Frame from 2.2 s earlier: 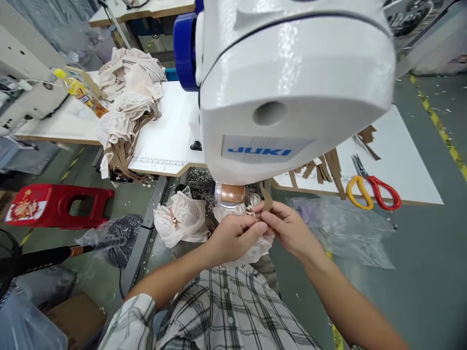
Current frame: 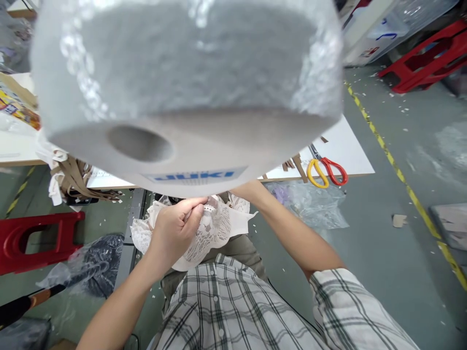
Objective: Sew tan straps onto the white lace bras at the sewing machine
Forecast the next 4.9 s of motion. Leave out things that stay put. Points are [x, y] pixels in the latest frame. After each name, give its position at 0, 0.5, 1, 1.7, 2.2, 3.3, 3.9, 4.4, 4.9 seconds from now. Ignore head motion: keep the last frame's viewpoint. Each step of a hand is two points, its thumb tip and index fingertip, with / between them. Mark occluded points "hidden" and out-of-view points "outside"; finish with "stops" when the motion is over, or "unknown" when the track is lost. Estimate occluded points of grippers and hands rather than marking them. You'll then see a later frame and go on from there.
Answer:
white lace bra: [208, 227] [215, 223] [216, 221] [217, 219] [214, 219] [212, 216] [217, 216] [217, 218] [217, 220]
left hand: [200, 206]/[208, 199] [200, 208]/[205, 201] [195, 208]/[201, 202] [189, 208]/[190, 199] [196, 204]/[200, 198] [194, 202]/[198, 199] [194, 201]/[198, 197] [192, 202]/[195, 196] [191, 203]/[192, 195]

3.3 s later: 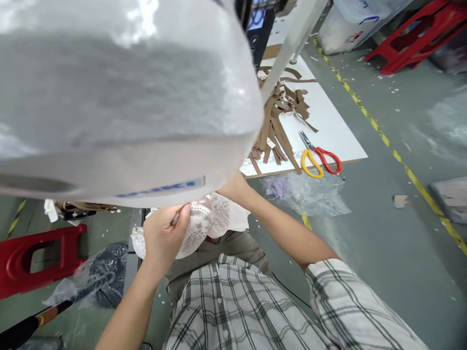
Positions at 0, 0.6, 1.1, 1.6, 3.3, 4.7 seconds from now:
white lace bra: [205, 220] [210, 219] [210, 221] [210, 223] [241, 270] [247, 285]
left hand: [186, 207]/[190, 203] [185, 206]/[190, 201] [183, 207]/[187, 201] [183, 208]/[184, 201] [233, 243]/[228, 241] [239, 262]/[233, 261]
right hand: [203, 171]/[210, 173] [202, 173]/[201, 171] [201, 171]/[201, 171] [202, 173]/[206, 177] [250, 282]/[244, 283] [233, 246]/[227, 243]

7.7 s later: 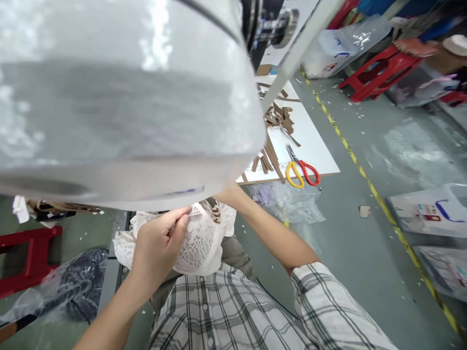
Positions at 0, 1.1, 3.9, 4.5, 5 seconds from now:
white lace bra: [198, 239] [202, 233] [209, 221] [205, 220] [198, 223]
tan strap: [213, 204] hidden hidden [208, 187] [210, 192]
left hand: [184, 217]/[191, 209] [180, 220]/[185, 212] [198, 227]/[197, 207] [182, 213]/[178, 198] [174, 211]/[169, 204]
right hand: [193, 178]/[201, 183] [192, 179]/[190, 179] [195, 175]/[194, 175] [206, 191]/[207, 185] [197, 213]/[206, 199]

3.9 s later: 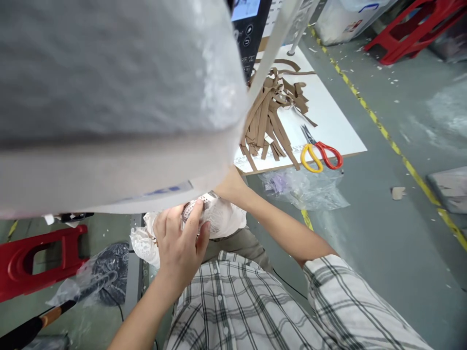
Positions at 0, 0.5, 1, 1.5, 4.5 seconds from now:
white lace bra: [215, 216] [210, 215] [204, 218] [205, 221] [219, 269]
left hand: [204, 222]/[202, 202] [187, 209]/[182, 195] [178, 208]/[174, 201] [177, 209]/[172, 201] [209, 260]/[212, 251]
right hand: [197, 169]/[196, 170] [209, 186]/[210, 179] [202, 209]/[211, 193] [199, 205]/[209, 189] [221, 313]/[231, 291]

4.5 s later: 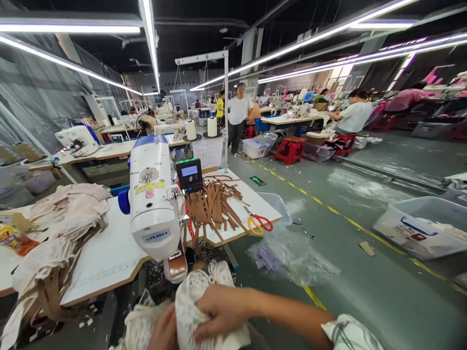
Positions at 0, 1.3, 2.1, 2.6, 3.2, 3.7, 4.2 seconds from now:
white lace bra: hidden [196, 280] [188, 295] [186, 286] [186, 283] [188, 282] [189, 279]
tan strap: hidden [207, 256] [189, 258] hidden hidden hidden hidden
left hand: [191, 301]/[195, 304] [188, 276]/[190, 265] [178, 276]/[183, 268] [177, 269]/[182, 263] stops
right hand: [200, 345]/[208, 330] [204, 255]/[203, 257] [178, 243]/[182, 242] unknown

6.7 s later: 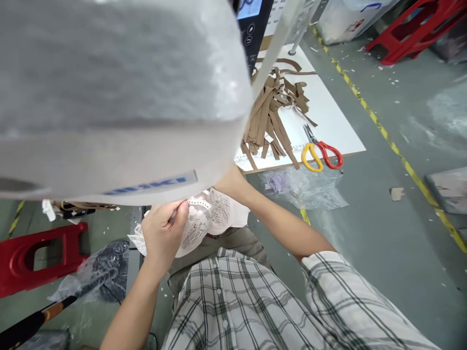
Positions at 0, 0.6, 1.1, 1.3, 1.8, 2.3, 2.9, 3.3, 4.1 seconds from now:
white lace bra: [205, 217] [206, 219] [208, 220] [207, 220] [207, 235] [195, 243] [221, 266] [212, 259] [213, 270]
tan strap: hidden [212, 173] [214, 177] [212, 178] [212, 202] [225, 248] hidden hidden hidden
left hand: [182, 203]/[188, 201] [180, 204]/[185, 199] [176, 203]/[181, 200] [176, 203]/[179, 201] [211, 241]/[202, 237] [189, 233]/[185, 247] [204, 253]/[214, 254] [199, 245]/[203, 221] [196, 249]/[200, 224]
right hand: [197, 165]/[198, 166] [216, 172]/[217, 172] [217, 185]/[218, 186] [214, 188]/[216, 189] [218, 211]/[214, 214] [213, 266]/[212, 265] [242, 225]/[242, 217] [237, 227]/[238, 217] [236, 238]/[244, 239]

